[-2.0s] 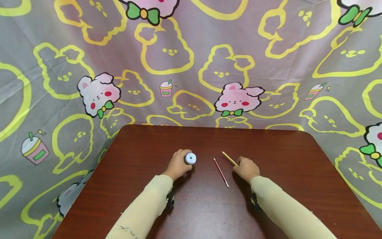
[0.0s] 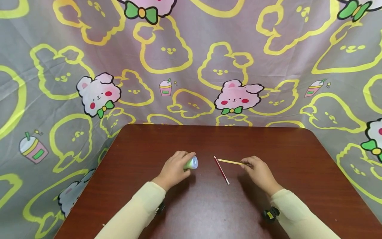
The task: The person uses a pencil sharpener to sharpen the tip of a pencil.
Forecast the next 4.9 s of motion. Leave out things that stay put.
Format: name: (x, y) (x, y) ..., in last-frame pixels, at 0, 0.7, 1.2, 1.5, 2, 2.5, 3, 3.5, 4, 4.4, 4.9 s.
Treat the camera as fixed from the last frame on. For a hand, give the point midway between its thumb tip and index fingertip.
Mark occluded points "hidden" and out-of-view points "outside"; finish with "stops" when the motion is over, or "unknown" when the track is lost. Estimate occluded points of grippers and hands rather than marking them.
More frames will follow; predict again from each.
green and pale blue pencil sharpener: (190, 163) (191, 166) (192, 166) (191, 166) (192, 166) (194, 169) (196, 171) (195, 174) (196, 176) (196, 174) (193, 171)
yellow pencil: (234, 163) (230, 162) (228, 163) (225, 162) (223, 162) (216, 166) (215, 169) (212, 171) (213, 173) (212, 172) (211, 169)
left hand: (192, 162) (192, 166) (193, 166) (193, 166) (194, 166) (196, 169) (198, 172) (198, 173) (199, 175) (198, 174) (196, 171)
right hand: (242, 165) (237, 165) (235, 165) (232, 164) (230, 164) (226, 168) (223, 170) (221, 171) (221, 173) (219, 172) (222, 170)

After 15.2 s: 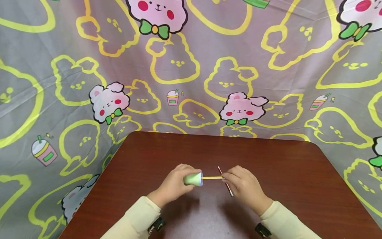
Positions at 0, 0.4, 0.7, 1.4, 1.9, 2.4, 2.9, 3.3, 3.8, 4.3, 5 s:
yellow pencil: (211, 178) (213, 182) (212, 179) (213, 182) (211, 178) (211, 178) (213, 183) (211, 178) (211, 180) (211, 186) (211, 180)
right hand: (222, 178) (223, 185) (221, 181) (221, 186) (221, 179) (220, 177) (222, 186) (221, 178) (222, 181) (221, 191) (223, 181)

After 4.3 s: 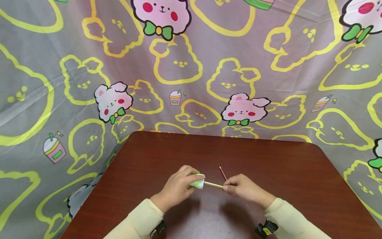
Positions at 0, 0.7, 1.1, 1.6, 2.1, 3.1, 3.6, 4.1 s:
right hand: (222, 190) (225, 180) (222, 182) (221, 182) (223, 180) (223, 180) (223, 187) (222, 179)

